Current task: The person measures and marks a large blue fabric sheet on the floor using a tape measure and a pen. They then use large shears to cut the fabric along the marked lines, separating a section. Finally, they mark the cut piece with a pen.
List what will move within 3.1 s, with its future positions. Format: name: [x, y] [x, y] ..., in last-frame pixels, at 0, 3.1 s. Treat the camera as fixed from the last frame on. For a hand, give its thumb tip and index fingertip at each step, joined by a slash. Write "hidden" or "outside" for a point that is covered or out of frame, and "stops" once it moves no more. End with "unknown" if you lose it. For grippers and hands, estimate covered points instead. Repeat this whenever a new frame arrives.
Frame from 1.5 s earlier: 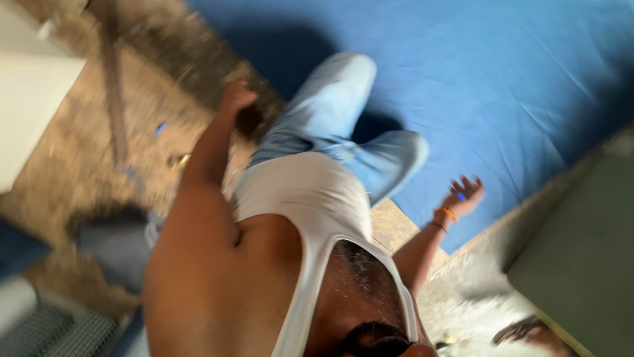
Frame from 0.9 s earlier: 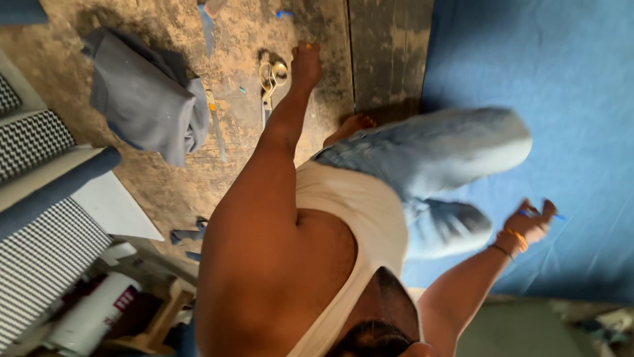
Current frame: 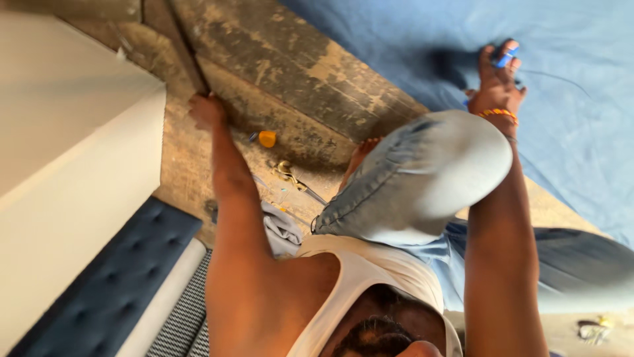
long dark wooden ruler: [184, 50] [616, 147]
blue pen: [506, 58] [472, 160]
left hand: [213, 90]/[198, 92] [606, 43]/outside
right hand: [470, 94]/[490, 46] [467, 146]/[483, 133]

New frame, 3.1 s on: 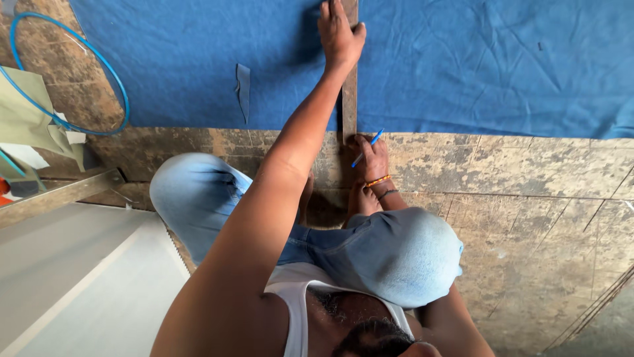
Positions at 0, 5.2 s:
long dark wooden ruler: [350, 74] [55, 223]
blue pen: [367, 149] [560, 33]
left hand: [367, 9]/outside [172, 156]/[164, 161]
right hand: [355, 141]/[352, 124] [551, 54]/[561, 33]

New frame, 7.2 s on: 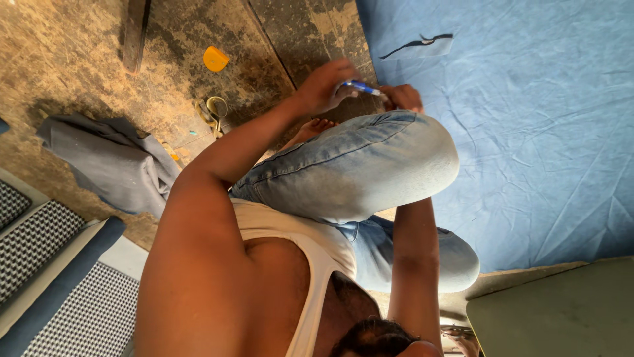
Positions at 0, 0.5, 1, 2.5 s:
blue pen: [365, 89] [333, 68] hidden hidden
large brass-handled shears: [213, 121] [213, 121] [213, 121] [422, 104]
left hand: [355, 95]/[357, 83] [315, 67]/[314, 59] [201, 106]/[187, 99] [416, 109]/[418, 113]
right hand: [376, 99]/[378, 94] [360, 106]/[367, 96] [406, 130]/[422, 121] [384, 143]/[393, 139]

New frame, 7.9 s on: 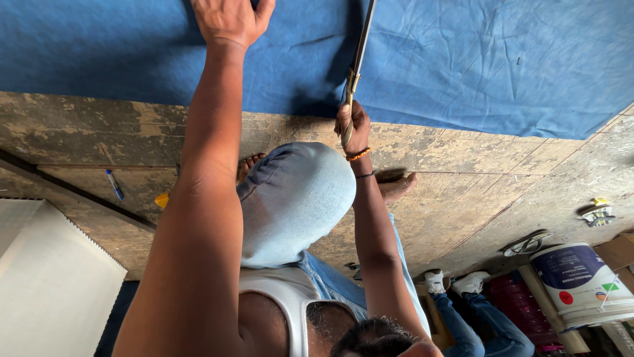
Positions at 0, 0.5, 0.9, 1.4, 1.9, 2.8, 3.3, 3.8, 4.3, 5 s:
large brass-handled shears: [354, 77] [362, 53] [371, 23] outside outside outside outside outside outside outside
right hand: [344, 103]/[340, 114] [353, 75]/[348, 89] [362, 43]/[354, 63] [371, 4]/[363, 33] outside outside outside outside outside outside

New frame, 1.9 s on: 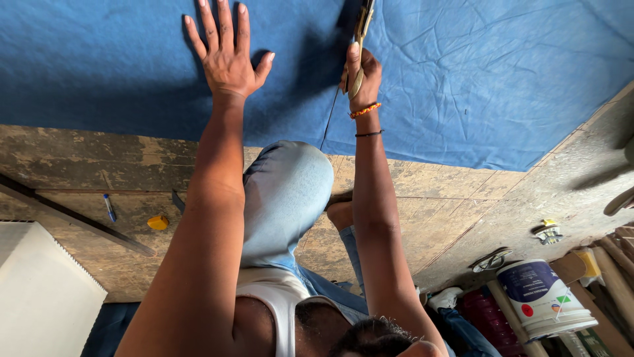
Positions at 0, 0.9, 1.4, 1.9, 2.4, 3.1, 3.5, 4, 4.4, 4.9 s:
large brass-handled shears: [364, 22] outside outside outside outside outside outside outside outside outside
left hand: [273, 48]/[241, 3] [274, 49]/[243, 6] [276, 50]/outside [277, 51]/outside [280, 51]/outside outside outside outside outside outside
right hand: [354, 37]/[347, 60] outside outside outside outside outside outside outside outside outside

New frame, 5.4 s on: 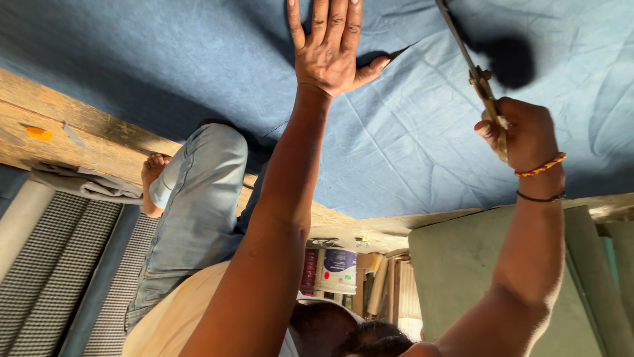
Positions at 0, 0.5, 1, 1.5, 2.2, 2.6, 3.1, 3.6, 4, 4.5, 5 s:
large brass-handled shears: [479, 81] [478, 61] [470, 35] [464, 6] outside outside outside outside outside outside outside
left hand: [393, 53]/outside [395, 49]/outside [399, 50]/outside [403, 46]/outside [413, 51]/outside [415, 53]/outside [418, 48]/outside [418, 50]/outside [422, 51]/outside stops
right hand: [474, 120]/[487, 127] [465, 103]/[488, 108] [456, 73]/[478, 80] [451, 51]/[476, 58] outside outside outside outside outside outside outside

